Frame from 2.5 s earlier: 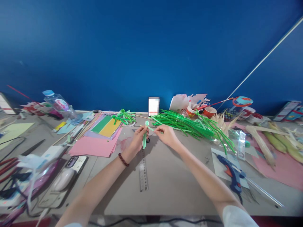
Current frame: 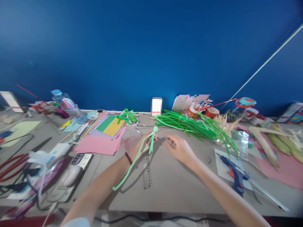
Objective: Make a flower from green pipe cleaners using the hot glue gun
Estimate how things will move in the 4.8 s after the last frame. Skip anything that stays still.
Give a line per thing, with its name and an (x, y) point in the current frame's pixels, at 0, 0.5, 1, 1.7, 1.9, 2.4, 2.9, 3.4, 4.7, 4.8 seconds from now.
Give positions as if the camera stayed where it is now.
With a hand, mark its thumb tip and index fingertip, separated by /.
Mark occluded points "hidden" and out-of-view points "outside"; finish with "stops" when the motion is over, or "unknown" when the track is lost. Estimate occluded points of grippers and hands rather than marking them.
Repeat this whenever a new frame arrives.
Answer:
light green pipe cleaner flower: (152, 139) (153, 143) (154, 141) (157, 140) (158, 139) (157, 140) (158, 141) stops
blue hot glue gun: (236, 173) (236, 173) (236, 173) (236, 173) (236, 173) (236, 173) (236, 173) (234, 173) (222, 163) (222, 162)
white paper sheet: (230, 168) (230, 168) (230, 168) (230, 168) (230, 168) (230, 168) (230, 168) (227, 168) (214, 160) (213, 160)
left hand: (154, 132)/(153, 134) (156, 133)/(157, 136) (157, 136)/(158, 137) (159, 134)/(159, 137) (159, 134)/(158, 137) (158, 134)/(158, 137) (159, 135)/(159, 137) stops
right hand: (167, 142)/(165, 138) (157, 131)/(154, 129) (160, 129)/(156, 129) (160, 130)/(156, 130) (161, 130)/(157, 130) (181, 146)/(180, 143) (209, 176)/(218, 172) (220, 182)/(218, 175) unknown

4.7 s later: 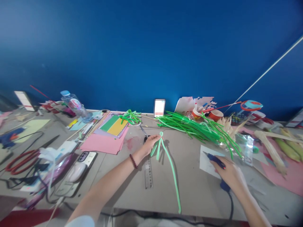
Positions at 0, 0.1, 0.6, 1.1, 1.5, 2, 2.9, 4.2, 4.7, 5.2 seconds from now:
light green pipe cleaner flower: (160, 143) (161, 143) (160, 143) (157, 143) (159, 143) (159, 142) (159, 141) (159, 137) (159, 137) (159, 142)
blue hot glue gun: (225, 167) (225, 166) (227, 168) (231, 171) stops
left hand: (162, 137)/(163, 140) (162, 137)/(163, 140) (161, 137)/(163, 140) (159, 136)/(161, 139) (160, 137)/(161, 139) (160, 136)/(161, 138) (160, 135)/(160, 137) (154, 134)/(157, 134) (155, 134)/(156, 135) (157, 137)/(158, 138)

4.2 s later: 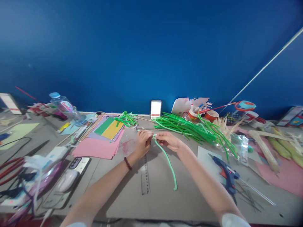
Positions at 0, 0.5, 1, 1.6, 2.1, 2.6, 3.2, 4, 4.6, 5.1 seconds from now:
left hand: (150, 137)/(154, 137) (151, 137)/(152, 137) (154, 140)/(155, 140) (154, 138)/(155, 138) (153, 138)/(155, 139) (153, 138)/(155, 138) (155, 137)/(158, 138) (155, 138)/(157, 138) (157, 139)/(160, 140) (156, 139)/(159, 137)
right hand: (155, 137)/(157, 140) (157, 134)/(156, 133) (159, 137)/(156, 138) (159, 136)/(158, 137) (158, 136)/(157, 139) (160, 137)/(156, 137) (162, 136)/(159, 138) (165, 131)/(160, 131) (161, 139)/(160, 138) (160, 137)/(158, 137)

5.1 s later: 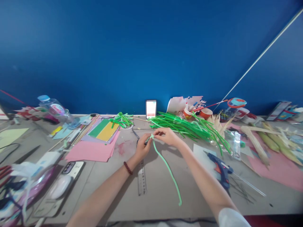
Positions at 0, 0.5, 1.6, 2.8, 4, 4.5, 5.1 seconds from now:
light green pipe cleaner flower: (153, 140) (154, 139) (151, 140) (153, 138) (151, 139) (152, 140) (151, 134)

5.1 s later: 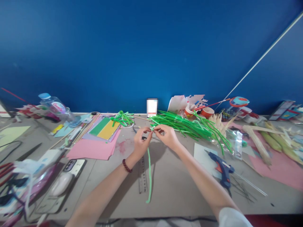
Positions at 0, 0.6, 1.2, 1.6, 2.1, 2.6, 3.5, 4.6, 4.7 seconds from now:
light green pipe cleaner flower: (151, 132) (153, 132) (154, 131) (153, 134) (155, 137) (156, 139) (155, 136) stops
left hand: (151, 133)/(150, 132) (152, 134)/(153, 133) (152, 134)/(154, 135) (152, 133)/(152, 134) (153, 134)/(154, 136) stops
right hand: (155, 131)/(153, 131) (157, 130)/(155, 131) (158, 131)/(155, 133) (156, 131)/(154, 132) (158, 132)/(156, 133) (159, 133)/(157, 134) stops

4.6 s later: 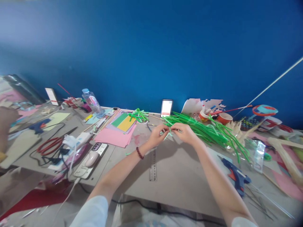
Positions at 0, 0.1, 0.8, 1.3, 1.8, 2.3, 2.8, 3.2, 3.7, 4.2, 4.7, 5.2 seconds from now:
left hand: (169, 131)/(169, 132) (169, 132)/(169, 132) (167, 129)/(168, 129) (166, 130)/(168, 130) (166, 128)/(167, 129) (167, 128)/(166, 129) (168, 127)/(166, 127) (168, 127)/(166, 128) (169, 127)/(167, 129) (171, 130)/(170, 129) (166, 126)/(164, 127) (166, 126)/(165, 126)
right hand: (172, 130)/(170, 132) (173, 130)/(170, 132) (172, 128)/(169, 129) (172, 129)/(168, 130) (169, 129)/(168, 128) (169, 128)/(168, 128) (170, 127)/(168, 127) (170, 125)/(170, 126) (171, 127)/(168, 124) (171, 126)/(169, 125) (168, 127)/(167, 128) (167, 128)/(166, 128)

